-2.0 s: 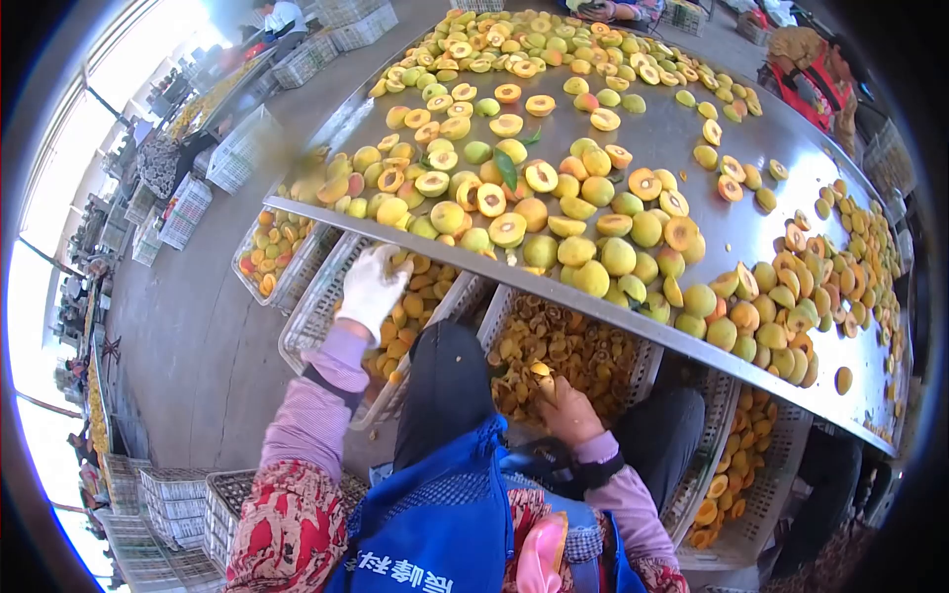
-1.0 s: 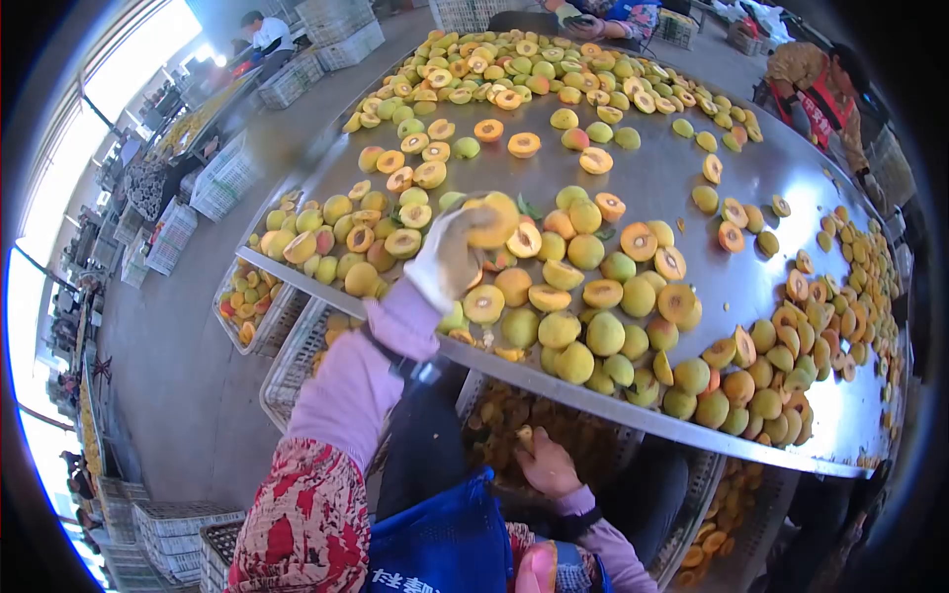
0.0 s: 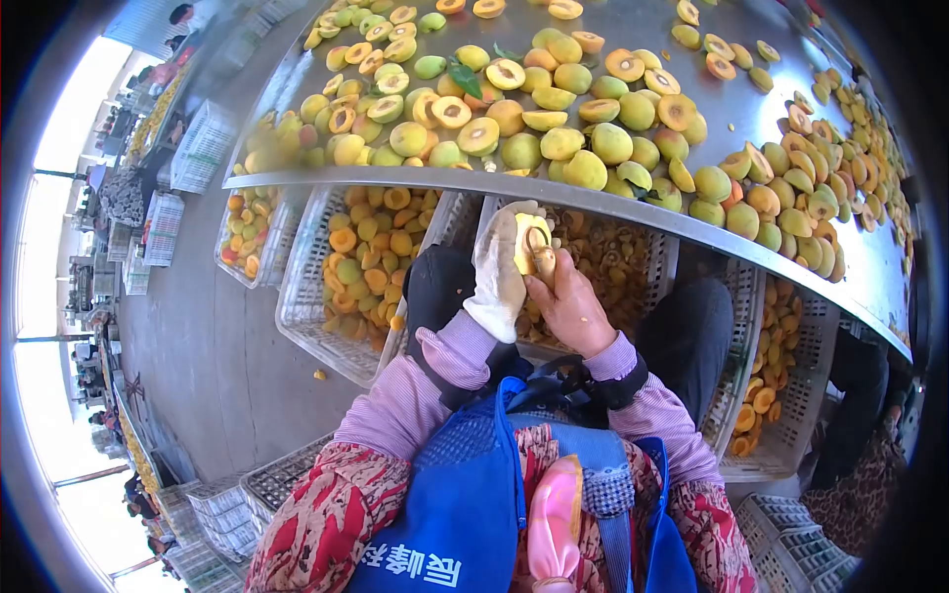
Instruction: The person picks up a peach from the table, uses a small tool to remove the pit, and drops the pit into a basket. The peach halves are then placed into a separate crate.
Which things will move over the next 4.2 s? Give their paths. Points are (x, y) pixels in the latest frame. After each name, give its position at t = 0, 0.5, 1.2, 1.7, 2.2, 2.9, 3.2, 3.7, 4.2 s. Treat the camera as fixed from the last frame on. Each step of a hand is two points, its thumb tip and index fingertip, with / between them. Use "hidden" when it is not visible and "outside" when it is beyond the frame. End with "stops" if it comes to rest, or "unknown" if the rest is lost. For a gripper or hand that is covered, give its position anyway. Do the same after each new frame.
wooden-handled pitting tool: (543, 258) (533, 256) (538, 274) (546, 309) (558, 316) (562, 277) (561, 287) (548, 254) (537, 257)
yellow peach half: (531, 242) (519, 238) (528, 256) (548, 288) hidden hidden hidden hidden hidden
yellow peach half with pale pit: (451, 111) (451, 111) (451, 111) (451, 111) (451, 111) (475, 151) (485, 169) (506, 206) (525, 231)
left hand: (496, 215)/(532, 212) (488, 211)/(519, 209) (520, 216)/(543, 228) (556, 268)/(566, 264) (384, 208)/(384, 194) (576, 57)/(578, 39) (542, 86)/(546, 68) (473, 175)/(515, 179) (501, 208)/(525, 212)
right hand: (530, 281)/(546, 257) (527, 282)/(537, 254) (538, 298)/(542, 272) (542, 339)/(550, 336) (549, 333)/(558, 322) (562, 296)/(575, 276) (560, 303)/(572, 285) (532, 282)/(547, 262) (532, 277)/(545, 261)

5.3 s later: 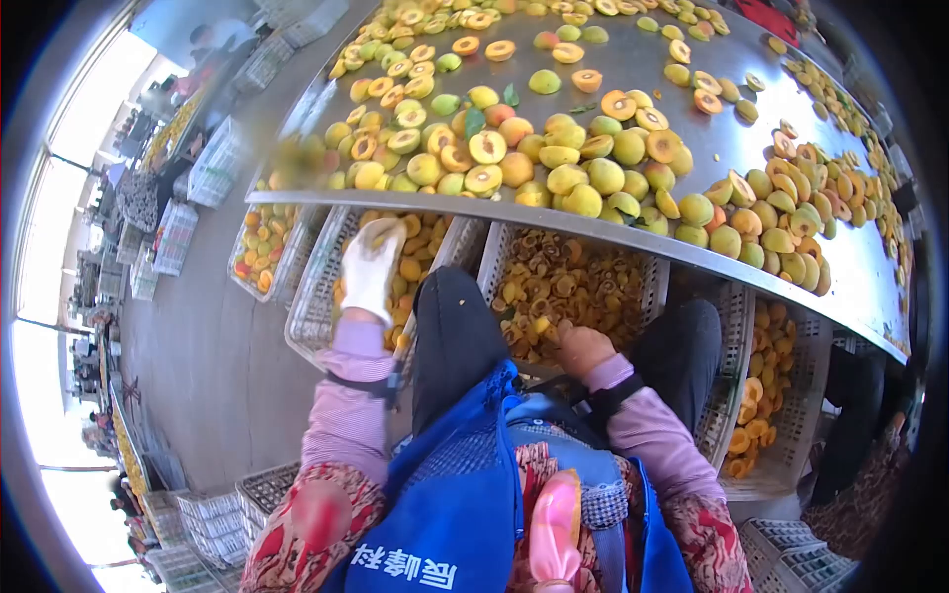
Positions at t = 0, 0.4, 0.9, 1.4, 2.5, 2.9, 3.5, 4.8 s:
wooden-handled pitting tool: (553, 332) (545, 307) (572, 272) (545, 296) (541, 298) (538, 307) (557, 332) (557, 274)
orange peach half: (618, 105) (618, 105) (629, 108) (528, 256) (534, 274) (535, 283) (491, 251) hidden
yellow-green peach half: (566, 179) (566, 179) (566, 179) (566, 179) (566, 179) (566, 179) (566, 179) (539, 242)
left hand: (403, 234)/(396, 218) (588, 107)/(582, 96) (626, 108)/(617, 95) (545, 269)/(536, 248) (525, 239)/(541, 258) (531, 247)/(542, 269) (463, 221)/(486, 227) (521, 232)/(527, 214)
right hand: (544, 345)/(552, 330) (546, 323)/(560, 307) (567, 291)/(577, 284) (544, 317)/(555, 303) (536, 319)/(540, 308) (535, 333)/(538, 310) (561, 346)/(565, 329) (542, 296)/(560, 278)

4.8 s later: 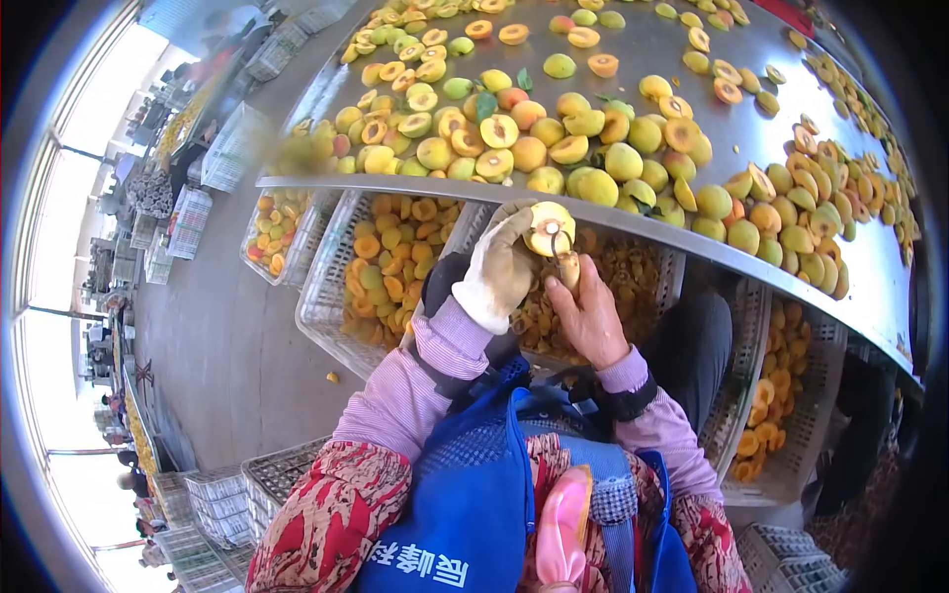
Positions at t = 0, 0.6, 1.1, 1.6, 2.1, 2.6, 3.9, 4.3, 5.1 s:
wooden-handled pitting tool: (566, 264) (556, 273) (546, 271) (548, 268) (551, 290) (552, 304) (574, 272) (586, 283) hidden
yellow-green peach half: (549, 230) (547, 255) (538, 253) (541, 256) (553, 268) (562, 276) (561, 261) hidden hidden
left hand: (530, 219)/(536, 201) (526, 235)/(545, 229) (516, 223)/(537, 230) (513, 221)/(534, 223) (545, 239)/(555, 243) (556, 249)/(563, 252) (534, 226)/(547, 225) (403, 201)/(387, 190) (537, 314)/(534, 308)
right hand: (550, 286)/(570, 268) (542, 291)/(563, 274) (545, 294)/(553, 277) (545, 291)/(554, 271) (544, 318)/(539, 312) (544, 333)/(539, 329) (546, 289)/(552, 279) (569, 301)/(581, 277) (571, 307)/(570, 288)

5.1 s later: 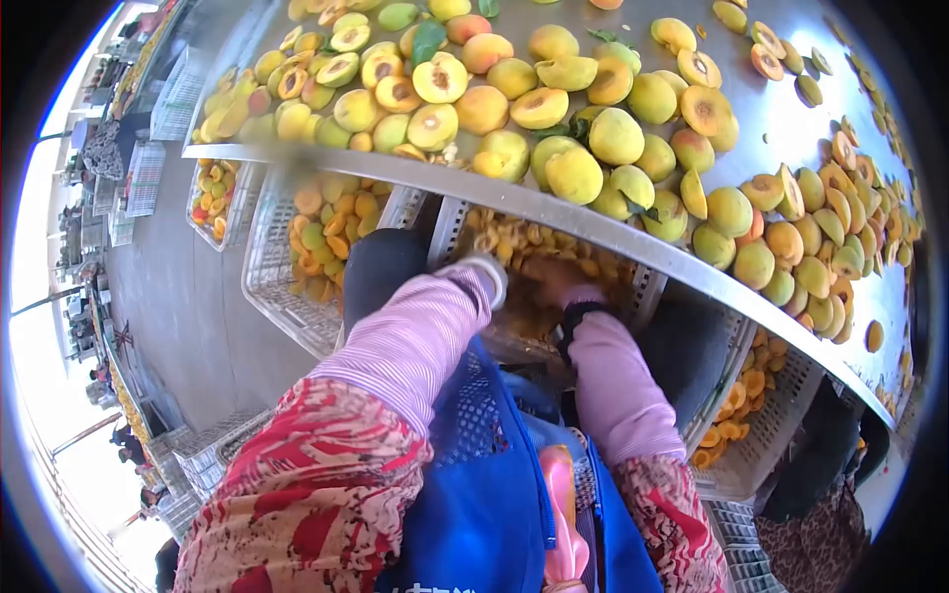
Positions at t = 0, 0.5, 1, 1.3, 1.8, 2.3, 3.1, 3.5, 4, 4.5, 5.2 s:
wooden-handled pitting tool: hidden hidden (551, 308) (597, 319) (524, 337) (534, 302) (528, 326) (517, 306) (509, 306) (510, 300) (514, 307)
yellow-green peach half: (615, 135) (615, 135) (628, 139) (569, 121) (497, 305) (509, 271) (503, 265) (501, 280) (492, 289) (495, 282) (502, 286)
left hand: (491, 296)/(489, 283) (569, 316)/(558, 297) (625, 153)/(649, 135) (558, 89)/(606, 112) (482, 281)/(523, 287) (495, 256)/(524, 255) (449, 232)/(493, 242) (451, 238)/(505, 259) (448, 236)/(497, 271) (446, 234)/(496, 264) (481, 233)/(506, 275)
right hand: (534, 281)/(534, 256) (560, 257)/(565, 230) (560, 327)/(569, 306) (570, 335)/(585, 320) (509, 358)/(536, 343) (529, 317)/(542, 302) (510, 342)/(539, 322) (501, 329)/(528, 304) (509, 333)/(522, 305) (505, 327)/(520, 296) (511, 337)/(521, 307)

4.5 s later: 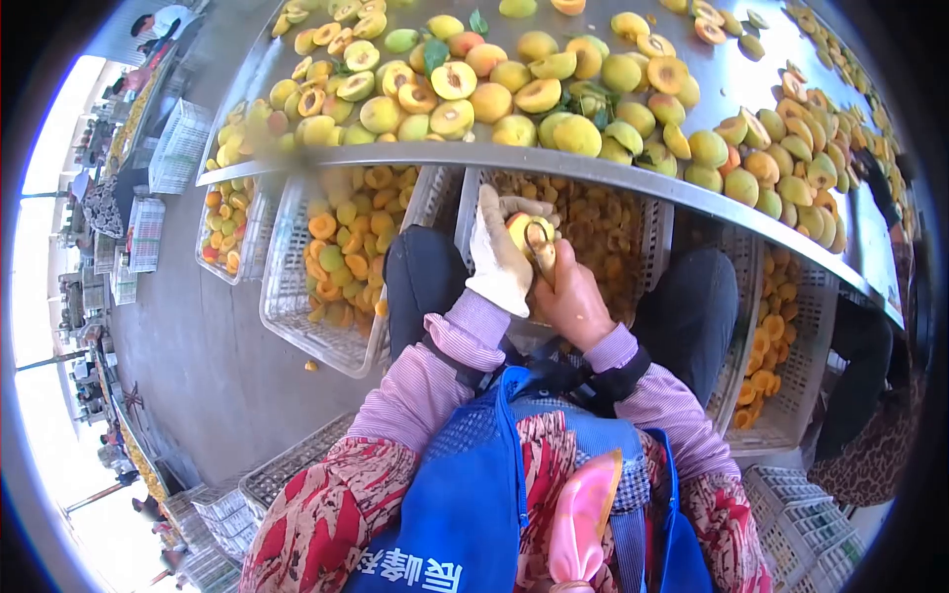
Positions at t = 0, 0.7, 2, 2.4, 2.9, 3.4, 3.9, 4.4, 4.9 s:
wooden-handled pitting tool: (543, 254) (547, 262) (551, 282) (550, 274) (623, 238) (549, 260) (534, 269) (536, 287) (556, 295)
yellow peach half: (537, 95) (537, 95) (537, 95) (557, 140) (588, 227) (527, 238) (520, 243) (540, 257) (543, 249)
left hand: (482, 191)/(528, 214) (510, 189)/(537, 225) (341, 146)/(316, 138) (544, 101)/(568, 80) (574, 243)/(579, 193) (497, 210)/(537, 209) (480, 200)/(528, 218) (542, 213)/(553, 236) (518, 200)/(552, 225)
right hand: (542, 280)/(550, 250) (548, 291)/(553, 262) (552, 301)/(566, 285) (545, 290)/(562, 271) (611, 231)/(590, 227) (540, 284)/(557, 260) (531, 296)/(539, 277) (529, 316)/(535, 316) (559, 323)/(572, 330)

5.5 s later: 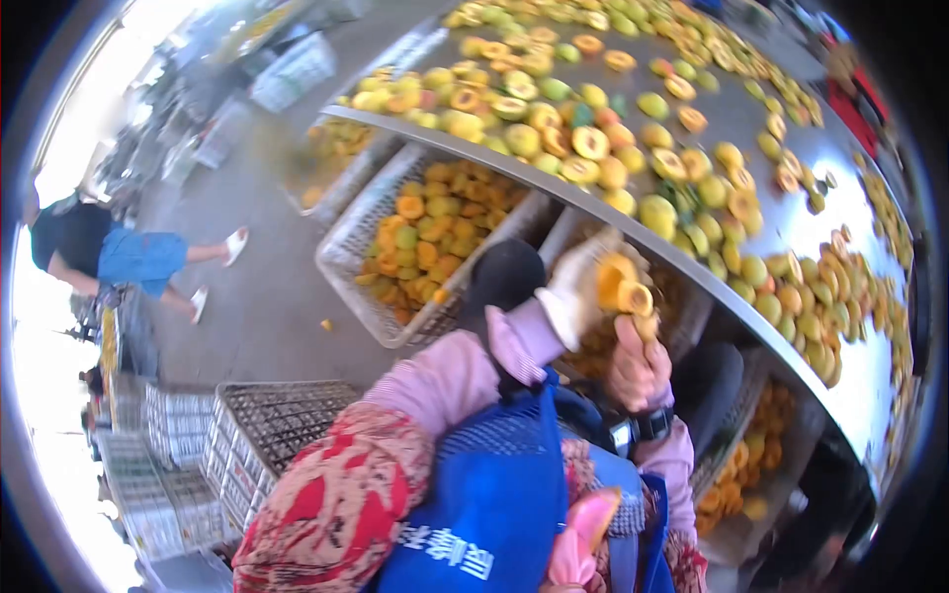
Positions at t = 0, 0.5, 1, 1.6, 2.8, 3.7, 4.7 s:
wooden-handled pitting tool: (644, 320) (607, 309) (616, 290) (621, 286) (640, 284) (601, 286) (618, 318)
yellow peach half: (615, 282) (492, 198) hidden hidden hidden hidden hidden
yellow peach half with red pit: (590, 142) (590, 142) (590, 142) (590, 142) (608, 206) (600, 264) (617, 301)
left hand: (606, 229)/(631, 252) (489, 158)/(494, 168) (459, 185)/(452, 176) (619, 260)/(624, 253) (596, 171)/(626, 192) (594, 232)/(608, 245) (629, 292)/(631, 293)
right hand: (654, 340)/(641, 350) (598, 326)/(614, 315) (601, 302)/(619, 291) (599, 295)/(601, 281) (630, 291)/(624, 292) (594, 301)/(607, 284) (604, 337)/(615, 339)

